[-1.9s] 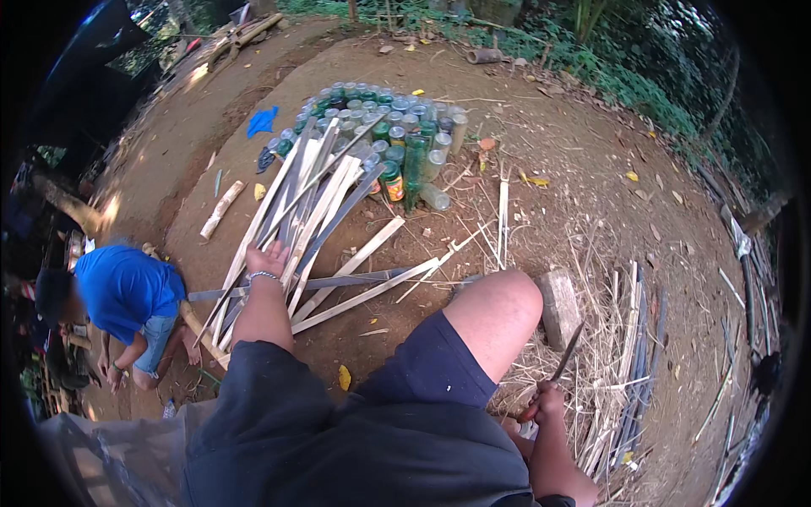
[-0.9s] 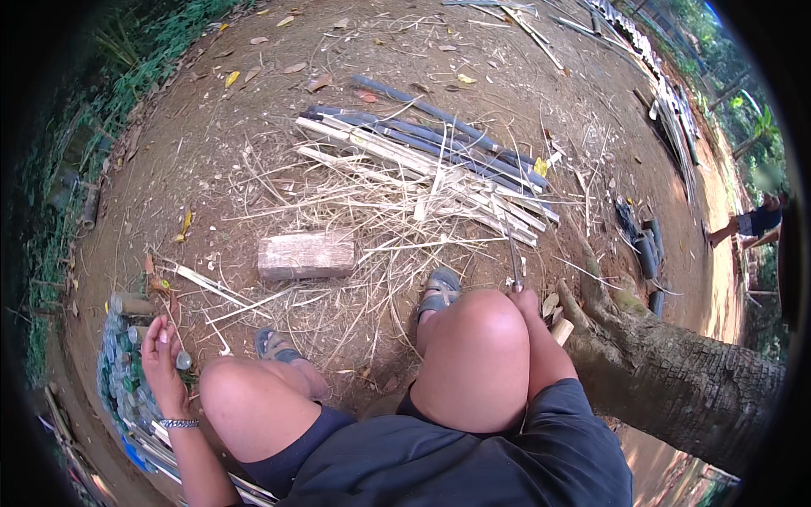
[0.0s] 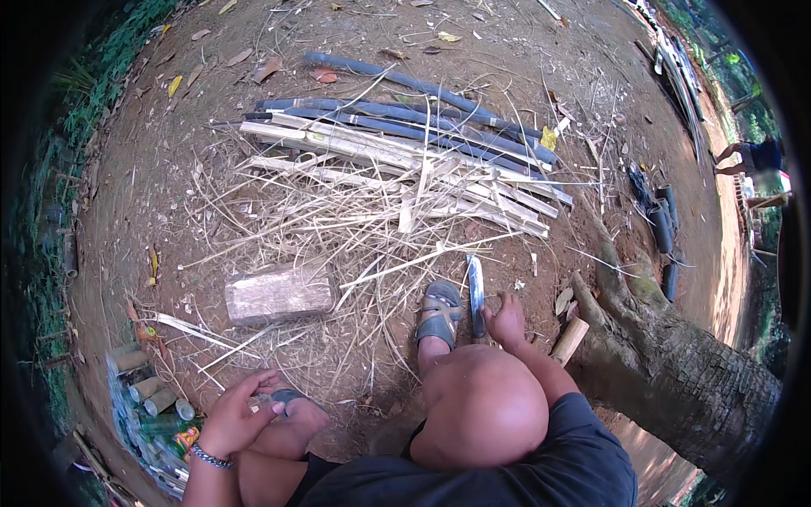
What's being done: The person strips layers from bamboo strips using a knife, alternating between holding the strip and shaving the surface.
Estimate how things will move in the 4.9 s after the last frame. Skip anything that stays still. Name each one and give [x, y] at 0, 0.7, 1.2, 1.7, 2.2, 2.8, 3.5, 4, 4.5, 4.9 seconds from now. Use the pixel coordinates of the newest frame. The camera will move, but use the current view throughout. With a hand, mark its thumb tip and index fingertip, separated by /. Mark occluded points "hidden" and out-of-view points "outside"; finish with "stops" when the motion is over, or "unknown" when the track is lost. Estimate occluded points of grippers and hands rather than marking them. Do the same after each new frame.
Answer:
dark-skinned bamboo strip: hidden hidden hidden [403, 178] [476, 162] outside [123, 296] [69, 391] [136, 471] [192, 437]
left hand: [278, 409]/[272, 373] [276, 396]/[272, 367] [278, 395]/[273, 367] [280, 401]/[272, 373] [307, 422]/[298, 382] [215, 404]/[215, 364] [78, 327]/[82, 302] [62, 400]/[62, 373] [174, 494]/[161, 461] [199, 440]/[204, 413]
right hand: [486, 309]/[502, 295] [505, 221]/[505, 214] [504, 238]/[509, 232] [513, 241]/[519, 239] [604, 222]/[617, 217] [599, 260]/[606, 252] [481, 328]/[507, 315] [368, 303]/[383, 236] outside/[111, 455] [176, 458]/[172, 427]

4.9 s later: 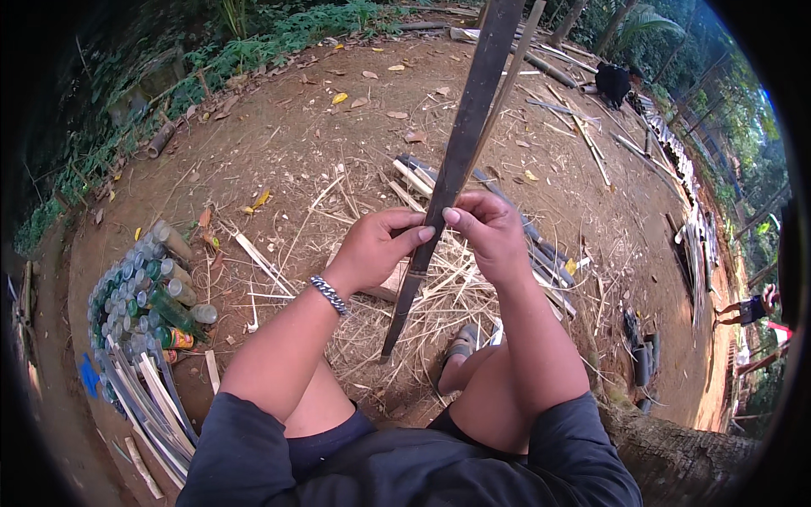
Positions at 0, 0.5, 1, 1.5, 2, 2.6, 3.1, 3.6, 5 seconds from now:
dark-skinned bamboo strip: [433, 226] [412, 236] [437, 231] [446, 233] [373, 211] [447, 210] [575, 281] [578, 315] [561, 283]
left hand: [427, 233]/[433, 228] [411, 218]/[418, 216] [436, 221]/[439, 221] [443, 224]/[444, 227] [328, 155]/[334, 156] [343, 171]/[337, 172] [360, 252]/[358, 230] [354, 275]/[350, 257] [345, 295]/[342, 276]
right hand: [448, 213]/[448, 207] [470, 207]/[469, 205] [452, 209]/[453, 197] [452, 215]/[454, 216] [400, 291]/[422, 238] [484, 254]/[488, 239] [570, 346]/[577, 341] [561, 370]/[569, 369] [491, 232]/[504, 233]

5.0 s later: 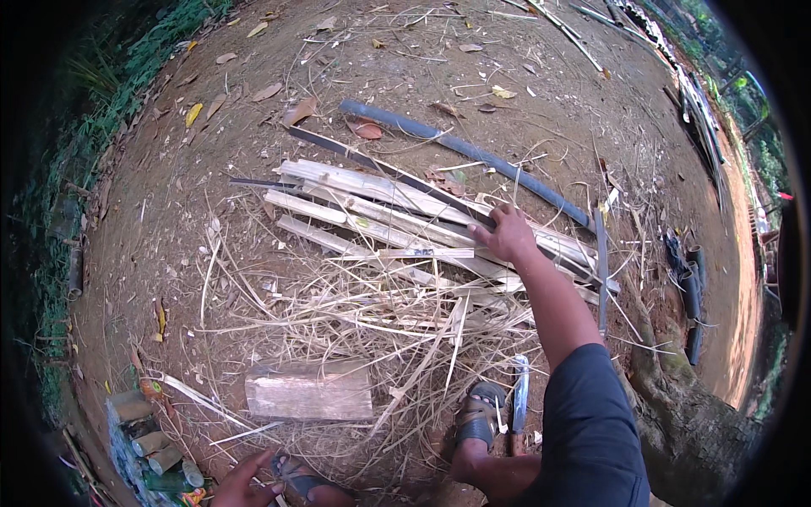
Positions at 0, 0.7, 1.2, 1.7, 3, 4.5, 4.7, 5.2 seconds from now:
long knife with wooden handle: [520, 403] [520, 403] [520, 403] [520, 403] [517, 390] [612, 434] [655, 440] outside
dark-skinned bamboo strip: hidden [458, 292] [448, 169] [135, 462] outside hidden hidden hidden
left hand: [281, 491]/[266, 455] [283, 499]/[271, 460] outside/[266, 462] unknown
right hand: [474, 229]/[496, 215] [490, 320]/[490, 303] [600, 275]/[608, 262] [509, 456]/[525, 425] [505, 438]/[517, 423] [602, 445]/[605, 450] [624, 455]/[627, 453] outside

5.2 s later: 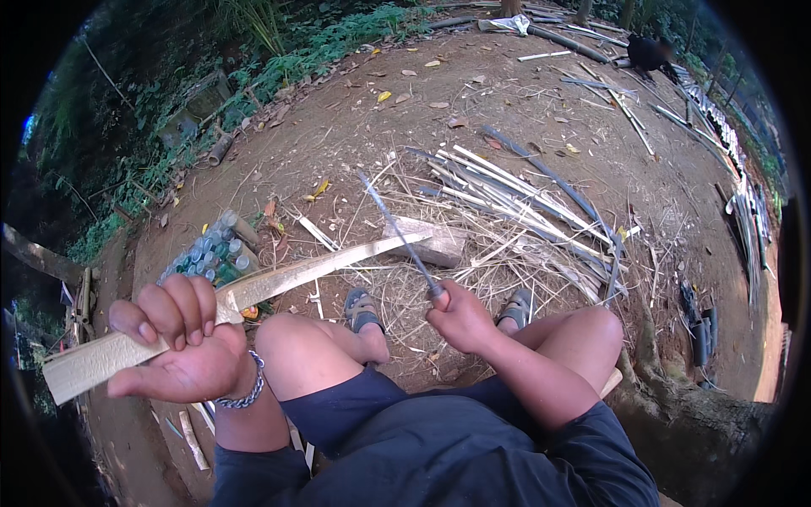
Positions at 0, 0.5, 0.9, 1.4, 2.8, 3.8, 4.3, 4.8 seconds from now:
long knife with wooden handle: [405, 245] [302, 300] [323, 286] [383, 265] [328, 279] [417, 254] [339, 249] [414, 249]
dark-skinned bamboo strip: [260, 288] [274, 327] [282, 327] [289, 302] [293, 255] [300, 234] [310, 248] [311, 252]
left hand: [108, 401]/[148, 334] [146, 468]/[170, 409] [159, 479]/[184, 412] [138, 455]/[166, 394] [78, 343]/[126, 311] [91, 241]/[108, 250] [59, 341]/[122, 304] [62, 357]/[117, 313]
right hand: [432, 312]/[436, 297] [371, 349]/[373, 333] [383, 345]/[385, 330] [416, 312]/[418, 303] [385, 293]/[388, 288] [438, 282]/[442, 282] [388, 285]/[392, 282] [434, 282]/[436, 279]

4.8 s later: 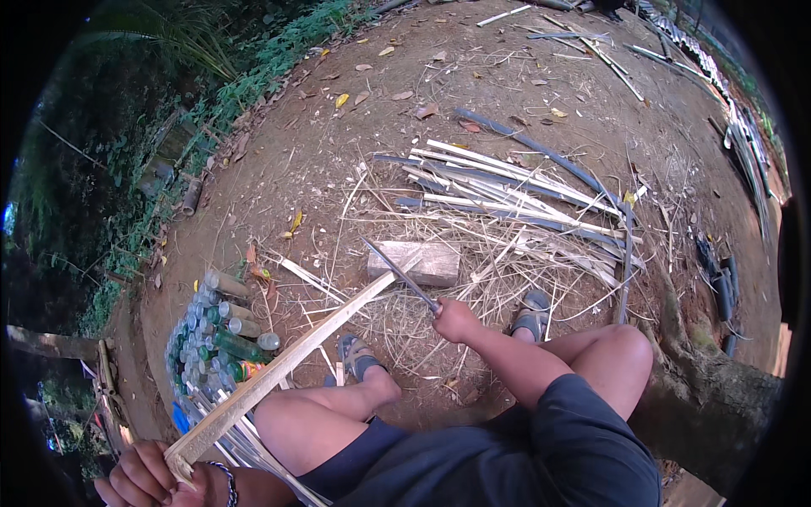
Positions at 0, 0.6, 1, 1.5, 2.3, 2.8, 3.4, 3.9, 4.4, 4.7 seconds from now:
long knife with wooden handle: [408, 280] [428, 280] [426, 298] [332, 330] [390, 300] [405, 288] [314, 319] [351, 289] [357, 277] [388, 270]
dark-skinned bamboo strip: [276, 370] [270, 356] [253, 365] [250, 415] [254, 418] [246, 398] [245, 367] [242, 350] stops
right hand: [435, 318]/[437, 313] [438, 317]/[441, 314] [429, 322]/[434, 321] [375, 383]/[376, 369] [407, 351]/[410, 342] [430, 327]/[432, 321] [391, 340]/[389, 329] [410, 318]/[409, 311] [394, 327]/[394, 319] [413, 307]/[416, 302]

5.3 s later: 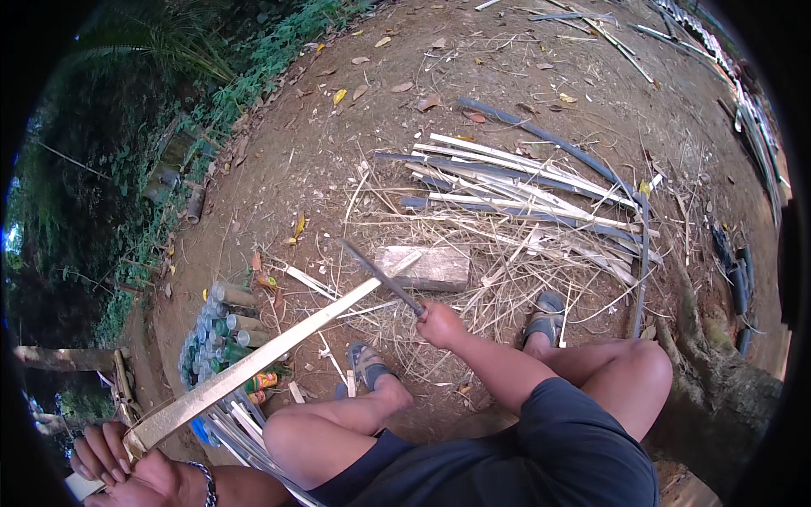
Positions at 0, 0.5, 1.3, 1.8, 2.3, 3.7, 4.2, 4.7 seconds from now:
long knife with wooden handle: [389, 283] [444, 281] [335, 316] [304, 347] [345, 317] [370, 289] [427, 263] [374, 285]
dark-skinned bamboo strip: [241, 371] [239, 376] [240, 413] [236, 413] [236, 418] [244, 363] [244, 368] [245, 383]
right hand: [425, 321]/[428, 315] [449, 309]/[455, 314] [383, 366]/[383, 355] [380, 379]/[381, 370] [392, 364]/[395, 354] [424, 317]/[423, 310] [444, 294]/[447, 292] [413, 327]/[414, 318]

